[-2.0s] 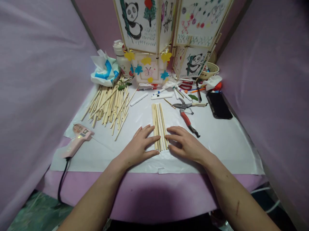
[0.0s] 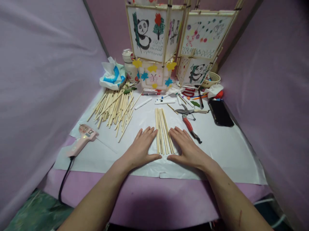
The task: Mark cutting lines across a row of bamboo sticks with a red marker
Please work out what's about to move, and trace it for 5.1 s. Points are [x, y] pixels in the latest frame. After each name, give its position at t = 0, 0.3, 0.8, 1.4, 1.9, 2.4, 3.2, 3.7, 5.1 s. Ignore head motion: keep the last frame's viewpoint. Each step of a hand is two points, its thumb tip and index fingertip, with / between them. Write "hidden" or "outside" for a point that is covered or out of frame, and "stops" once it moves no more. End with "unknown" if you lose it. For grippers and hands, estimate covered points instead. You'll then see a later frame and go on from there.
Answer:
left hand: [161, 156]/[159, 131] [161, 157]/[160, 131] [163, 156]/[162, 134] [167, 158]/[166, 136] [165, 152]/[164, 137] [166, 151]/[164, 132] [162, 106]/[164, 104] [166, 105]/[169, 108] [148, 105]/[151, 102]
right hand: [168, 157]/[167, 131] [166, 155]/[166, 131] [165, 158]/[163, 136] [164, 159]/[163, 137] [164, 160]/[161, 137] [162, 160]/[161, 135] [159, 148]/[153, 136] [156, 189]/[142, 171] [159, 187]/[145, 180]

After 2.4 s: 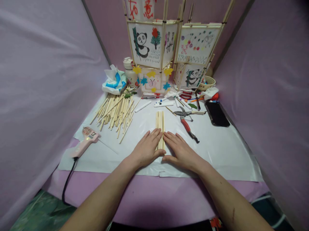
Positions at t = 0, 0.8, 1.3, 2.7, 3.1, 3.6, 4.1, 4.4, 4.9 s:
single bamboo stick: [127, 130] [127, 130] [127, 130] [127, 130] [127, 130] [126, 131] [161, 159] [161, 157] [161, 155]
left hand: [165, 151]/[163, 133] [160, 108]/[163, 106] [165, 108]/[167, 110] [147, 108]/[150, 105] [118, 122]/[121, 122] [128, 131]/[130, 133] [159, 159]/[157, 161] [154, 156]/[154, 159] [154, 154]/[154, 158]
right hand: [161, 159]/[160, 136] [158, 147]/[152, 136] [155, 186]/[142, 169] [158, 184]/[145, 177] [159, 183]/[148, 179] [162, 175]/[154, 172] [171, 160]/[168, 162] [171, 158]/[168, 161] [171, 155]/[167, 158]

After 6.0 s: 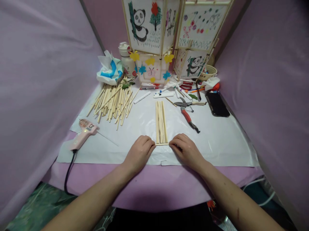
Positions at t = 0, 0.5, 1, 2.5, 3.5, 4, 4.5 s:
single bamboo stick: [162, 144] [163, 148] [181, 126] [179, 131] [160, 144] [174, 133] [177, 124]
left hand: [156, 144]/[156, 147] [153, 128]/[155, 115] [165, 128]/[170, 117] stops
right hand: [172, 144]/[170, 147] [178, 146]/[177, 150] [192, 134]/[190, 137] [192, 137]/[190, 139] [175, 142]/[173, 146] [186, 138]/[184, 141] [206, 115]/[209, 122]

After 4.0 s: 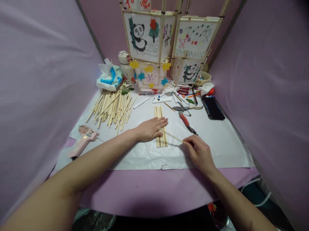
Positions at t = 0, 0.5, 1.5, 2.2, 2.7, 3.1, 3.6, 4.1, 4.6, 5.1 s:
single bamboo stick: [174, 137] [176, 128] stops
left hand: [165, 134]/[168, 123] [163, 133]/[168, 123] [163, 133]/[167, 123] [164, 133]/[168, 123] [164, 133]/[168, 122] [164, 132]/[168, 122] [163, 128]/[167, 122] stops
right hand: [185, 141]/[183, 144] [203, 119]/[206, 126] [212, 111]/[215, 119] [225, 115]/[222, 115] [220, 120]/[217, 115] [221, 119]/[218, 115] [218, 98]/[213, 95] [227, 118]/[222, 111] [230, 116]/[228, 107] [227, 117]/[227, 109]

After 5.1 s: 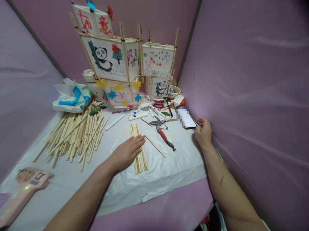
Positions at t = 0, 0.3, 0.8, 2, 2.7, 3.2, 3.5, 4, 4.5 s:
right hand: [199, 127]/[197, 120] [190, 120]/[189, 112] [190, 118]/[189, 113] [187, 113]/[183, 105] [188, 114]/[186, 107] [198, 129]/[195, 123] [197, 130]/[194, 124] [197, 130]/[195, 124] [195, 129]/[193, 123]

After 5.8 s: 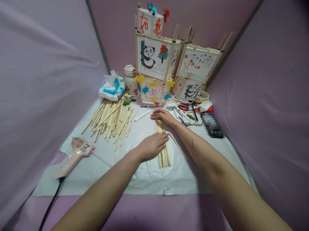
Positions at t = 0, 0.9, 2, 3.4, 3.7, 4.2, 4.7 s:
row of bamboo sticks: [162, 143] [164, 149] [165, 150] [164, 147] stops
single bamboo stick: [178, 146] [178, 146] [170, 184] [169, 175] stops
left hand: [165, 145]/[170, 139] [168, 153]/[172, 145] [169, 153]/[172, 145] [169, 150]/[173, 144] [168, 150]/[172, 144] [171, 152]/[172, 144] [171, 153]/[172, 144]
right hand: [156, 115]/[154, 113] [157, 120]/[154, 118] [180, 181]/[178, 181] [177, 173]/[176, 177] stops

